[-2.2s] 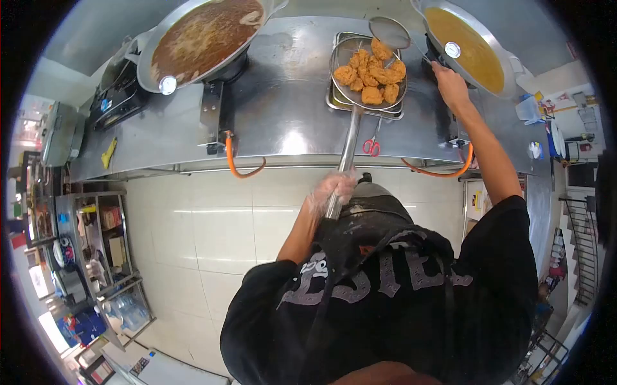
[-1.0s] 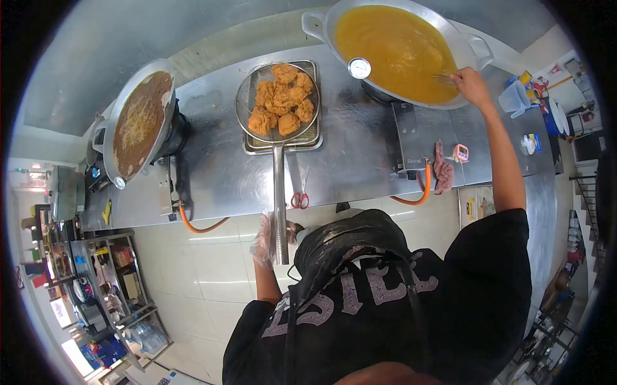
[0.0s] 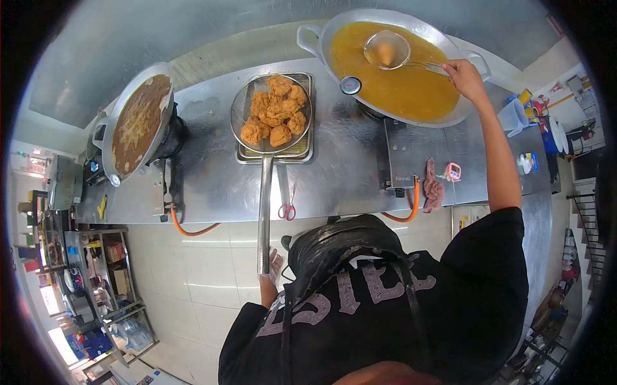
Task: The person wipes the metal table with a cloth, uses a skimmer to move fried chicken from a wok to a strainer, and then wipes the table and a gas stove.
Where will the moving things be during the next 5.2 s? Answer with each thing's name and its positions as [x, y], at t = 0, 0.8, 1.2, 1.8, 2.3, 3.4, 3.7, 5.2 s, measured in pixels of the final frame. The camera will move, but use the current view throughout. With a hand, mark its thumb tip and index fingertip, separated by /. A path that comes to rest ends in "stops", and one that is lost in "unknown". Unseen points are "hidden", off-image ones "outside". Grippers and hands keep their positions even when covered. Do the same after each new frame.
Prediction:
small fine-mesh skimmer: [390, 52] [409, 47] [402, 46] [291, 18] [263, 83] [333, 120] stops
large long-handled wire strainer: [271, 116] [271, 116] [265, 122] [257, 139] [257, 139] [262, 136] stops
pink digital kitchen timer: [453, 172] [453, 172] [453, 172] [453, 172] [453, 172] [453, 172] [451, 168] [463, 186]
left hand: [263, 252]/[268, 248] [234, 214]/[261, 212] [247, 211]/[248, 215] [216, 228]/[220, 231] [213, 228]/[224, 238] [210, 292]/[217, 292] [292, 266]/[288, 264] [460, 198]/[457, 174]
right hand: [444, 66]/[447, 73] [468, 84]/[464, 88] [466, 100]/[461, 105] [342, 64]/[354, 59] [314, 127]/[309, 115] [459, 178]/[467, 176] [447, 172]/[455, 163] [456, 194]/[468, 170]

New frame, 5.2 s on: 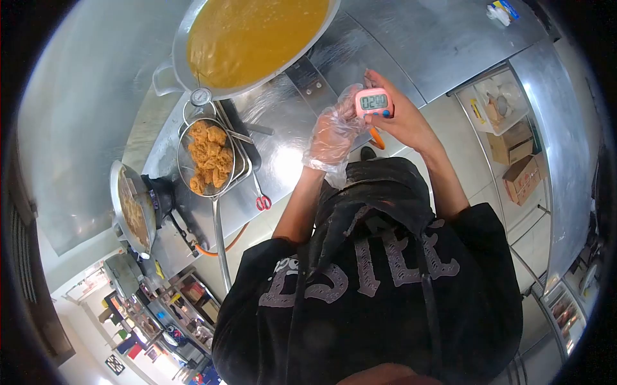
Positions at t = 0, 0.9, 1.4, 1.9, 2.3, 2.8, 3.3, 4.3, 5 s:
small fine-mesh skimmer: [220, 122] [220, 122] [220, 122] [174, 135] [121, 176] outside [233, 43] [176, 60] [121, 123]
pink digital kitchen timer: [373, 103] [430, 64] stops
left hand: [370, 123]/[359, 91] [316, 187]/[309, 174] [266, 235]/[265, 226] [230, 259]/[237, 249] [222, 252]/[235, 246] [258, 260]/[266, 256] [263, 256]/[271, 252] [258, 254]/[265, 249] [249, 254]/[256, 249]
right hand: [370, 118]/[373, 76] [434, 60]/[445, 56] [249, 157]/[250, 140] [230, 130]/[233, 126] [174, 177]/[176, 176] outside [248, 26]/[267, 24] [231, 21]/[246, 28] [158, 122]/[170, 117]

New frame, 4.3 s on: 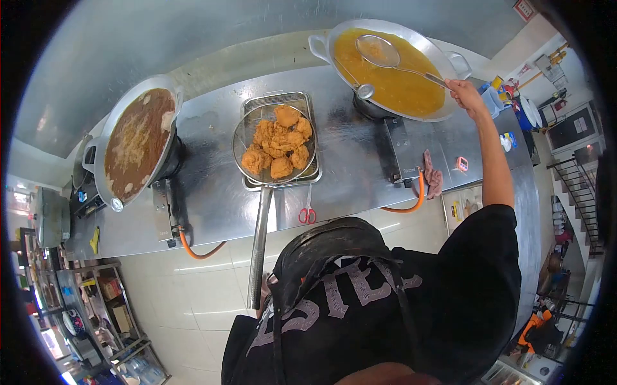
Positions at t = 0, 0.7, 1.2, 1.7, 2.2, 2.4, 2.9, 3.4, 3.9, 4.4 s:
small fine-mesh skimmer: [380, 53] [336, 33] [282, 95] [268, 63] [439, 65] [426, 78] [378, 66] [386, 62] [407, 72] [412, 57]
left hand: [262, 272]/[269, 269] [249, 269]/[256, 266] [263, 305]/[269, 307] [257, 295]/[259, 296] [259, 278]/[262, 278] [267, 278]/[272, 279] [267, 271]/[273, 272] stops
right hand: [447, 79]/[444, 88] [398, 80]/[394, 86] [331, 138]/[326, 127] [318, 119]/[309, 122] [457, 88]/[463, 90] [434, 83]/[438, 85] [413, 67]/[415, 76] [434, 58]/[439, 66] [445, 36]/[447, 37] [466, 44]/[477, 53]

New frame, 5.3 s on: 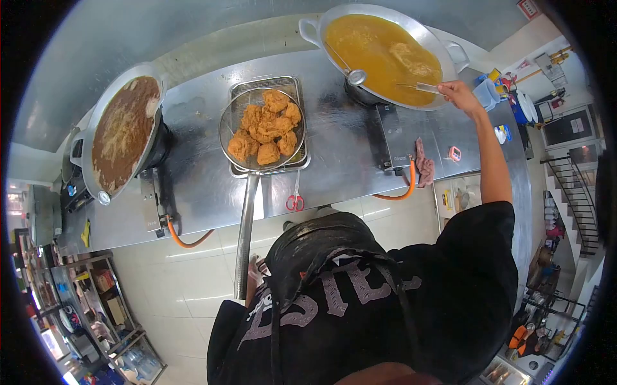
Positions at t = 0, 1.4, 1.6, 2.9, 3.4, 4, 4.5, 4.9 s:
small fine-mesh skimmer: [405, 85] [387, 36] [314, 17] [119, 95] [138, 129] [103, 149] [94, 156] [74, 166]
left hand: [254, 256]/[259, 256] [241, 271]/[245, 267] [245, 282]/[250, 281] [221, 319]/[225, 315] [200, 329]/[205, 326] [147, 294]/[152, 292] [134, 278]/[140, 276] [136, 283]/[141, 282]
right hand: [440, 87]/[439, 95] [446, 91]/[440, 91] [377, 79]/[373, 74] [177, 110]/[185, 108] [130, 119]/[136, 112] [107, 141]/[116, 139] [95, 144]/[102, 137] [72, 164]/[75, 157]

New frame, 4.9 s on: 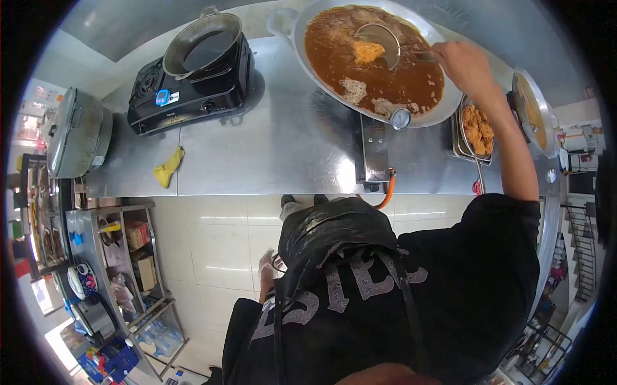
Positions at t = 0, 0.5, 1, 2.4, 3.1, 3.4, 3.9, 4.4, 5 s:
small fine-mesh skimmer: [380, 45] [366, 46] [416, 38] [378, 21] [409, 74] [367, 70] [354, 42] [372, 39] [379, 39]
left hand: [269, 250]/[273, 249] [267, 235]/[270, 236] [270, 242]/[273, 241] [271, 249]/[277, 248] [248, 233]/[252, 234] [245, 246]/[251, 244] [238, 230]/[244, 232] [242, 227]/[247, 228] [242, 221]/[246, 223]
right hand: [439, 53]/[440, 51] [461, 93]/[452, 81] [459, 60]/[459, 58] [474, 48]/[470, 51] [434, 93]/[438, 95] [413, 71]/[414, 77] [433, 56]/[434, 60] [429, 59]/[434, 60] [460, 84]/[457, 91]

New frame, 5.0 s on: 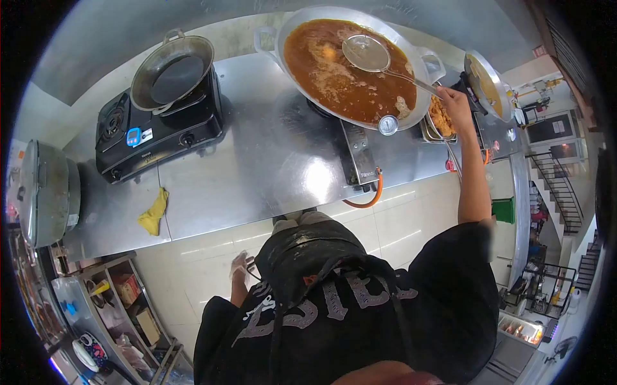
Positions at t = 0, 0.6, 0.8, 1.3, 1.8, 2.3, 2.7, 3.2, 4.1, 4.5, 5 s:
small fine-mesh skimmer: [368, 55] [417, 70] [431, 77] [470, 62] [454, 89] [457, 91] [451, 105] [460, 111] stops
dusty pink cloth: hidden hidden hidden [488, 152] [488, 152] [488, 152] [488, 152] [488, 152] [515, 161] [504, 192] [440, 170]
left hand: [244, 251]/[246, 251] [259, 237]/[261, 236] [274, 234]/[274, 234] [336, 219]/[329, 222] [347, 241]/[342, 244] [370, 240]/[363, 241] [391, 277]/[387, 277] [428, 273]/[425, 270] [449, 224]/[443, 226] [425, 271]/[420, 270] [400, 299]/[396, 298]
right hand: [439, 88]/[436, 93] [480, 110]/[476, 113] [485, 117]/[480, 121] [491, 100]/[488, 99] [474, 127]/[471, 120] [462, 126]/[461, 121] [468, 136]/[465, 131] [495, 156]/[496, 153] [518, 158]/[515, 157] [524, 174]/[521, 173] [472, 176]/[464, 171]

